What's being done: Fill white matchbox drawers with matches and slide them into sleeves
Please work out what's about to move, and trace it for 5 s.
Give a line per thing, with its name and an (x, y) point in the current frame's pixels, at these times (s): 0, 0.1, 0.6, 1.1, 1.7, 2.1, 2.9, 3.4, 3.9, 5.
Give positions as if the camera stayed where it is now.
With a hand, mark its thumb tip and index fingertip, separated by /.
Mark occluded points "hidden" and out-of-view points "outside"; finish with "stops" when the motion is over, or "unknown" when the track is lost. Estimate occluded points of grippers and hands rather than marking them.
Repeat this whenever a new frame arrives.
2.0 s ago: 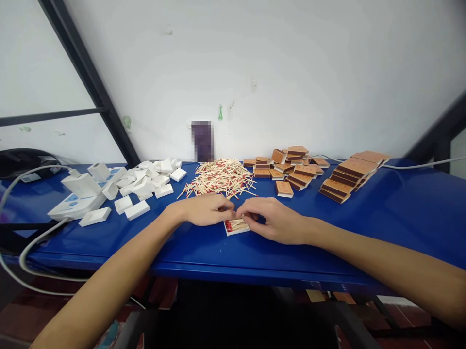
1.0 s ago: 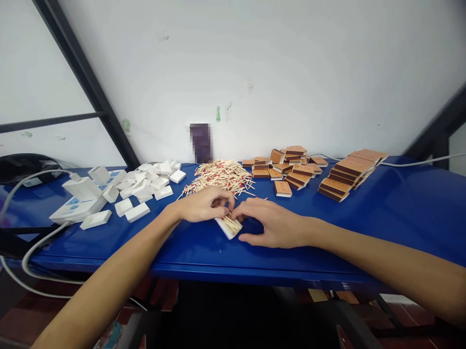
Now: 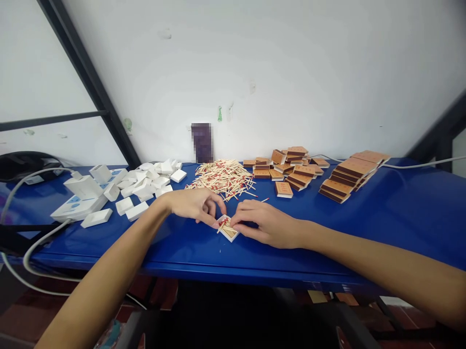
white matchbox drawer with matches: (229, 229) (229, 229) (231, 229) (237, 222) (240, 232) stops
small bunch of red-tipped matches: hidden hidden hidden hidden hidden hidden hidden (254, 205) (253, 207) (239, 209)
left hand: (220, 229)/(225, 220) (222, 230)/(225, 220) (236, 228)/(226, 225) (225, 194)/(223, 201) (224, 193)/(224, 198) (222, 198)/(224, 200) (229, 201)/(234, 202) (226, 201)/(230, 203) (228, 201)/(227, 203) (220, 197)/(225, 201)
right hand: (235, 227)/(232, 232) (236, 227)/(233, 231) (237, 239)/(231, 223) (248, 228)/(240, 215) (255, 214)/(244, 207) (264, 201)/(264, 205) (254, 199)/(256, 203) (262, 201)/(247, 204) (254, 205)/(253, 209) (243, 211)/(238, 211)

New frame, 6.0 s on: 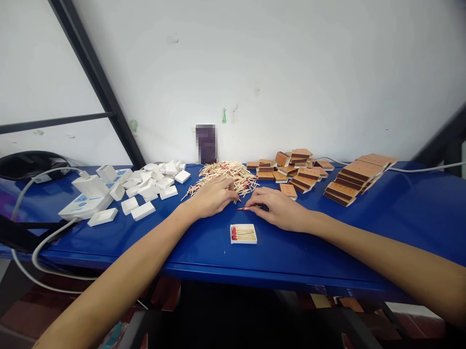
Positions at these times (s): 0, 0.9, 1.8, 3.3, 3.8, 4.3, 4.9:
left hand: (234, 197)/(237, 202) (237, 198)/(243, 203) (237, 209)/(241, 207) (236, 201)/(238, 202) (232, 205)/(235, 204) (230, 205)/(232, 206) (246, 205)/(239, 208)
right hand: (249, 208)/(244, 211) (248, 212)/(245, 214) (251, 211)/(247, 216) (257, 213)/(255, 214) (254, 208)/(253, 205) (257, 213)/(252, 214) (250, 215)/(244, 217)

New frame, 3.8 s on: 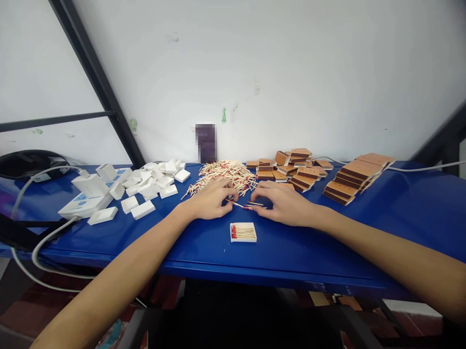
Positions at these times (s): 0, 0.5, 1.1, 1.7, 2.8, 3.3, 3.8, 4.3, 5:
small bunch of red-tipped matches: (252, 206) (252, 210) (242, 213) (242, 211) stops
left hand: (231, 203)/(235, 203) (230, 204)/(232, 205) (246, 204)/(239, 207) (235, 209)/(222, 205) (226, 203)/(223, 205) (232, 204)/(230, 205) (237, 204)/(236, 205) (238, 202)/(236, 205) (234, 204)/(234, 207)
right hand: (253, 207)/(253, 203) (257, 211)/(252, 213) (249, 213)/(244, 216) (245, 215)/(240, 212) (246, 214)/(240, 215) (247, 213)/(242, 216) (248, 211)/(239, 207) (246, 212)/(238, 208) (249, 209)/(238, 200)

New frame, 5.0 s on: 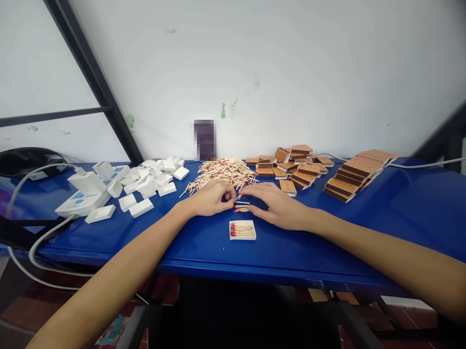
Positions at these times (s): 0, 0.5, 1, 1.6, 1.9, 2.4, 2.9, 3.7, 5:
right hand: (249, 207)/(237, 198) (249, 204)/(241, 201) (248, 209)/(239, 207) (250, 206)/(240, 205) (252, 204)/(242, 207) (253, 206)/(243, 212) (253, 206)/(243, 208) (254, 209)/(241, 205) (260, 206)/(249, 203)

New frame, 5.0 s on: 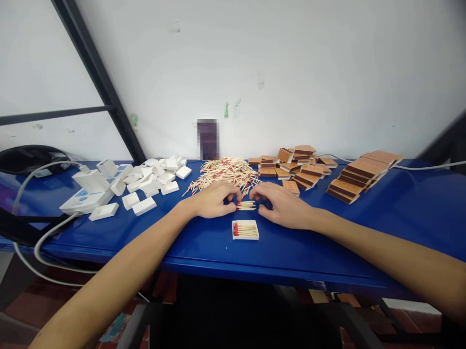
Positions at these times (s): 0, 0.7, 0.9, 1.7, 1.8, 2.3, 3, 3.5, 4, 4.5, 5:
small bunch of red-tipped matches: (246, 206) (246, 206) (246, 205) (246, 205) (246, 205) (245, 205) (247, 206) (246, 206) (248, 224) hidden hidden
left hand: (234, 206)/(239, 205) (233, 207)/(238, 205) (234, 207)/(238, 205) (244, 208)/(239, 206) (244, 207)/(238, 207) (244, 207)/(239, 208) (237, 212)/(235, 211) (238, 214)/(235, 212) (238, 228)/(233, 226) (234, 205)/(229, 209) (241, 195)/(226, 196)
right hand: (263, 206)/(251, 202) (257, 206)/(244, 200) (255, 206)/(244, 201) (250, 207)/(246, 207) (250, 207)/(245, 207) (250, 206)/(245, 209) (250, 208)/(247, 210) (252, 209)/(249, 210) (253, 224)/(249, 226) (250, 230)/(246, 230) (253, 231)/(248, 226)

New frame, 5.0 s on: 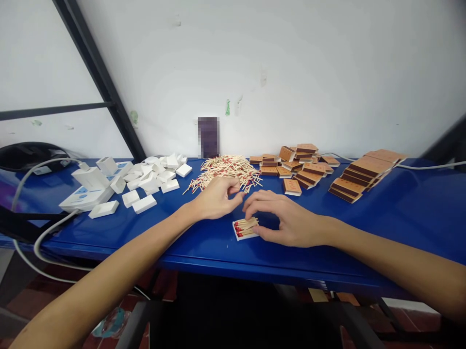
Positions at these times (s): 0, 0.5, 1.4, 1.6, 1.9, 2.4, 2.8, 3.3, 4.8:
white matchbox drawer with matches: (246, 229) (249, 222) (247, 215) stops
left hand: (243, 194)/(227, 195) (242, 200)/(235, 198) (241, 200)/(228, 207) (239, 199)/(225, 206) (239, 198)/(225, 205) (238, 197)/(232, 202) (236, 197)/(246, 200) (236, 197)/(247, 201) (230, 191)/(240, 198)
right hand: (255, 230)/(249, 225) (256, 226)/(255, 217) (253, 223)/(254, 219) (254, 224)/(251, 220) (254, 224)/(251, 221) (253, 224)/(255, 221) (253, 224)/(250, 221) (260, 196)/(248, 192) (256, 196)/(245, 194)

